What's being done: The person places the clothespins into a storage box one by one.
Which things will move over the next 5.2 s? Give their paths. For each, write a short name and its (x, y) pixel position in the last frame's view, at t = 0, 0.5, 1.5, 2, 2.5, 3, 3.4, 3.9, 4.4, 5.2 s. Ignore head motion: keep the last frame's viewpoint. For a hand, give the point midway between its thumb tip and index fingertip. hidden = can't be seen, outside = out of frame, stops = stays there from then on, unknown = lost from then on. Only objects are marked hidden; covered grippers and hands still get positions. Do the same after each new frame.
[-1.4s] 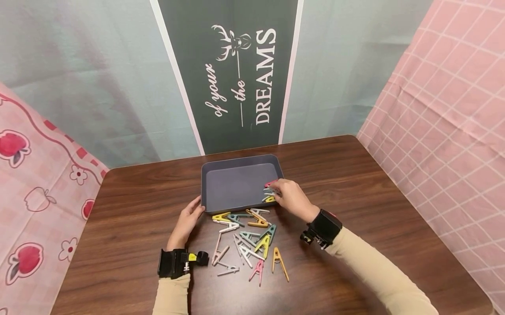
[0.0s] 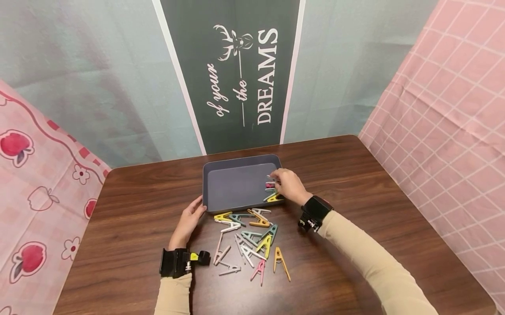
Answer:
right hand: (278, 181) (277, 177) (276, 177) (276, 179) (276, 178) (274, 178) (271, 182) (273, 188) (278, 207) (284, 236)

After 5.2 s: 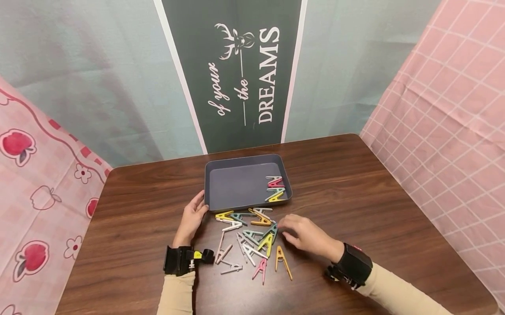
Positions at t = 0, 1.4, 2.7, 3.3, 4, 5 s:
orange clothespin: (282, 260) (281, 265) (281, 255) (278, 240) (276, 226) (273, 212)
right hand: (286, 235) (287, 266) (286, 257) (287, 241) (283, 228) (280, 215)

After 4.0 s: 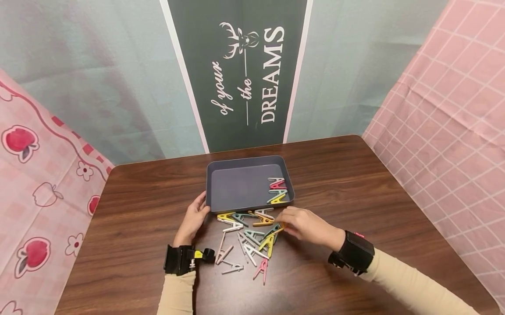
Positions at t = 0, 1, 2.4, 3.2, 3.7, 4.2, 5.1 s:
orange clothespin: (278, 227) (275, 213) (273, 199) (273, 187) (271, 180) (271, 177) (271, 173)
right hand: (285, 229) (283, 215) (280, 201) (280, 190) (280, 183) (279, 180) (280, 175)

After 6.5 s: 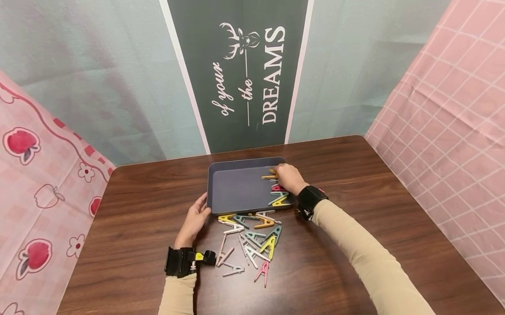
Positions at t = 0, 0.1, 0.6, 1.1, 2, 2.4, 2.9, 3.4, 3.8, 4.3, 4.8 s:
right hand: (282, 175) (282, 175) (282, 176) (280, 178) (279, 197) (280, 206) (282, 220) (280, 233) (276, 247) (274, 250) (275, 256)

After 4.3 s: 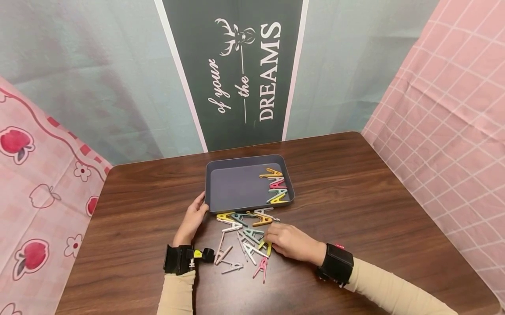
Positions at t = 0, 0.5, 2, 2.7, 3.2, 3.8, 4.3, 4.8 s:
yellow clothespin: (266, 246) (267, 250) (273, 240) (275, 222) (274, 212) (275, 205) (277, 197) (277, 188)
right hand: (272, 246) (273, 252) (277, 242) (280, 225) (280, 215) (281, 208) (284, 199) (283, 191)

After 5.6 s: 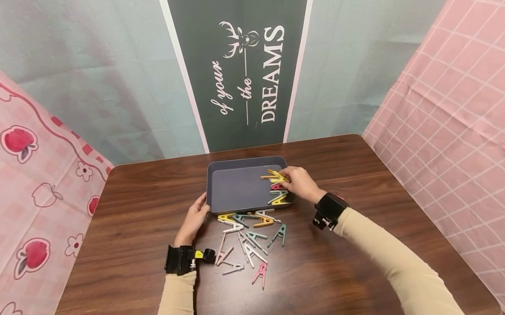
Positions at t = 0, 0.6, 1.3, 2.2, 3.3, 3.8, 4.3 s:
yellow clothespin: (278, 177) (278, 172) (276, 167) (272, 168) (275, 169) stops
right hand: (285, 180) (286, 173) (283, 167) (282, 169) (284, 172) (292, 178) (295, 182)

